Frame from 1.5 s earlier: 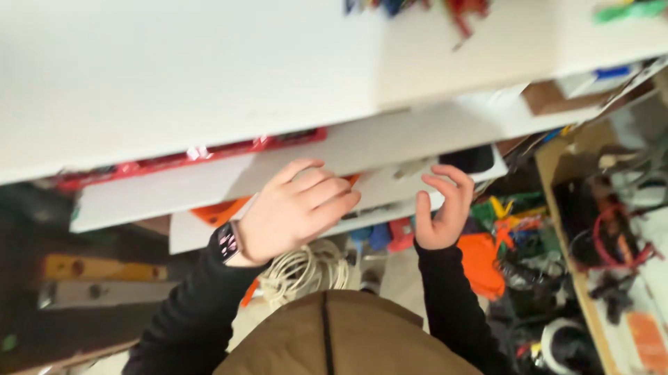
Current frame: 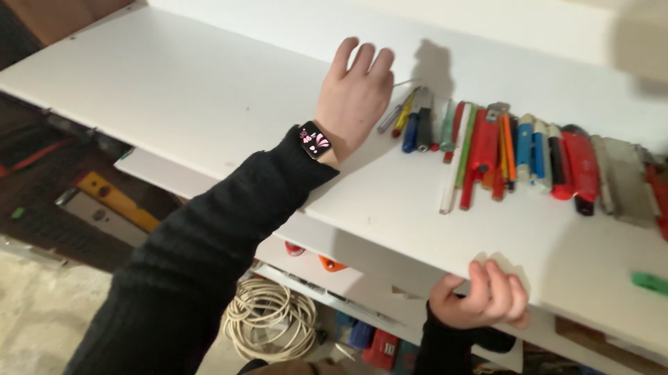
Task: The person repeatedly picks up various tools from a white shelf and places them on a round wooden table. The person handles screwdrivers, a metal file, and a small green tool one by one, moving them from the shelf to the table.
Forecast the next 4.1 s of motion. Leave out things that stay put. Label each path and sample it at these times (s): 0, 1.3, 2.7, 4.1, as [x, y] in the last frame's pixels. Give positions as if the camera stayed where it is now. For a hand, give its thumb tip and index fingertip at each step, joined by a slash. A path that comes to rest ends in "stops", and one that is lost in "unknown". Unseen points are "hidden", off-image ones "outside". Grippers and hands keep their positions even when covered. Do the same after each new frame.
small thin blue screwdriver: [399, 84] hidden outside hidden
left hand: [379, 70]/[376, 87] outside outside outside
right hand: [462, 280]/[476, 265] outside outside outside

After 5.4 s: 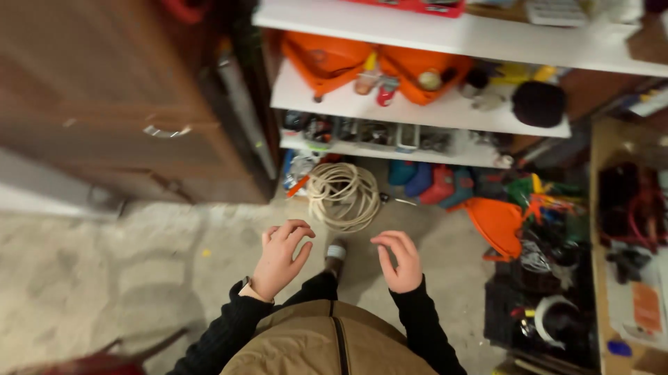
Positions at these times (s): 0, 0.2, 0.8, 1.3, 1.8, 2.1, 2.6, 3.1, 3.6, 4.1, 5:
black-handled screwdriver: hidden hidden hidden outside outside outside outside [349, 246] outside outside outside
left hand: [310, 245]/[313, 239] [345, 193]/[350, 187] [470, 72]/[480, 62] outside outside outside outside [331, 272]/[337, 265] outside outside outside
right hand: [382, 244]/[373, 240] [423, 194]/[416, 187] [522, 110]/[524, 95] outside [580, 1]/outside [573, 6]/outside outside [367, 163]/[361, 164] [283, 361]/outside outside outside

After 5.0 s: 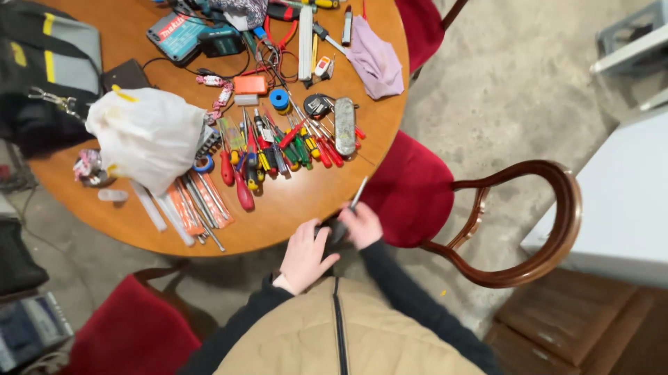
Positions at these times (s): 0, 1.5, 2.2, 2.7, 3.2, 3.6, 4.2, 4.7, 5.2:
black-handled screwdriver: [350, 211] [365, 131] stops
left hand: [335, 259]/[325, 235] [362, 232]/[362, 225] outside outside outside unknown
right hand: [340, 213]/[341, 210] [428, 229]/[424, 221] outside outside outside outside outside outside outside

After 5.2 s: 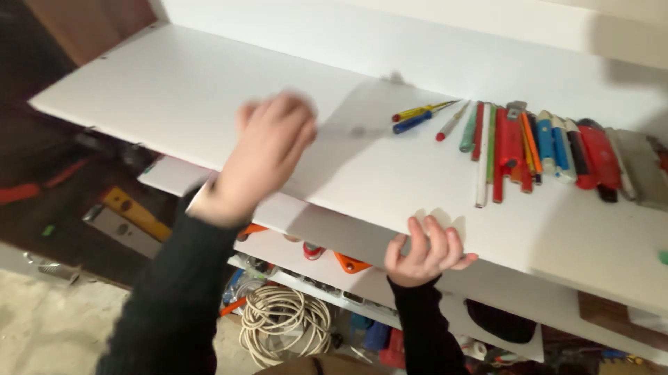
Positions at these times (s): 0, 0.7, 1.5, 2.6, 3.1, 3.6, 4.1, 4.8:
clear-handled screwdriver: [347, 132] outside outside outside outside outside outside outside
left hand: [307, 127]/[305, 137] outside outside outside outside outside outside outside
right hand: [408, 233]/[410, 222] [234, 304]/[220, 280] outside outside outside outside outside outside

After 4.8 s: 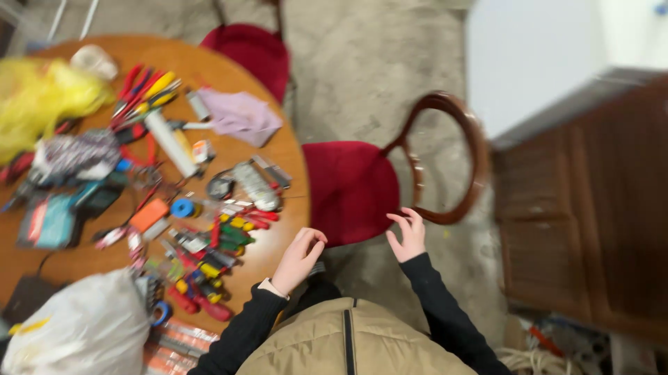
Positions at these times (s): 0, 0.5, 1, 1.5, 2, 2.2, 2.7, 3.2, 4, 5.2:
left hand: [322, 243]/[325, 242] [481, 344]/[479, 346] outside outside outside outside outside outside outside outside
right hand: [390, 232]/[390, 215] outside outside outside outside outside outside outside outside outside

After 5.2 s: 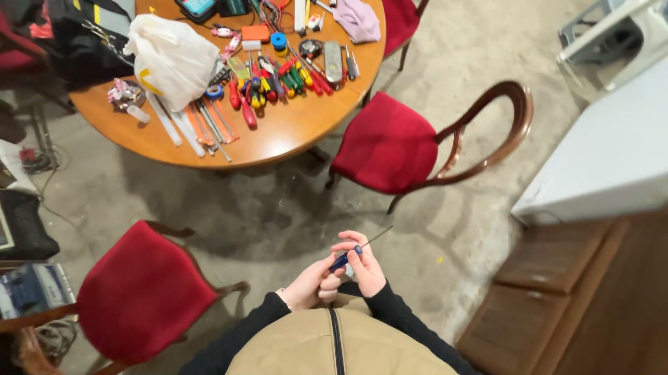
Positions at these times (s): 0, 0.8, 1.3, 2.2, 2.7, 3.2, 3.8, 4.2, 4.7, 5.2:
blue-handled screwdriver: [349, 257] [378, 145] [356, 83] [357, 56] [357, 56] hidden hidden hidden hidden hidden
left hand: [335, 252]/[335, 275] [334, 134]/[329, 143] [307, 80]/[303, 86] [338, 66]/[335, 74] [398, 190]/[416, 183] [440, 354]/[457, 365] outside outside outside unknown
right hand: [351, 252]/[338, 247] [373, 138]/[368, 138] [354, 93]/[359, 79] [375, 80]/[378, 65] [462, 237]/[476, 226] outside outside outside outside unknown

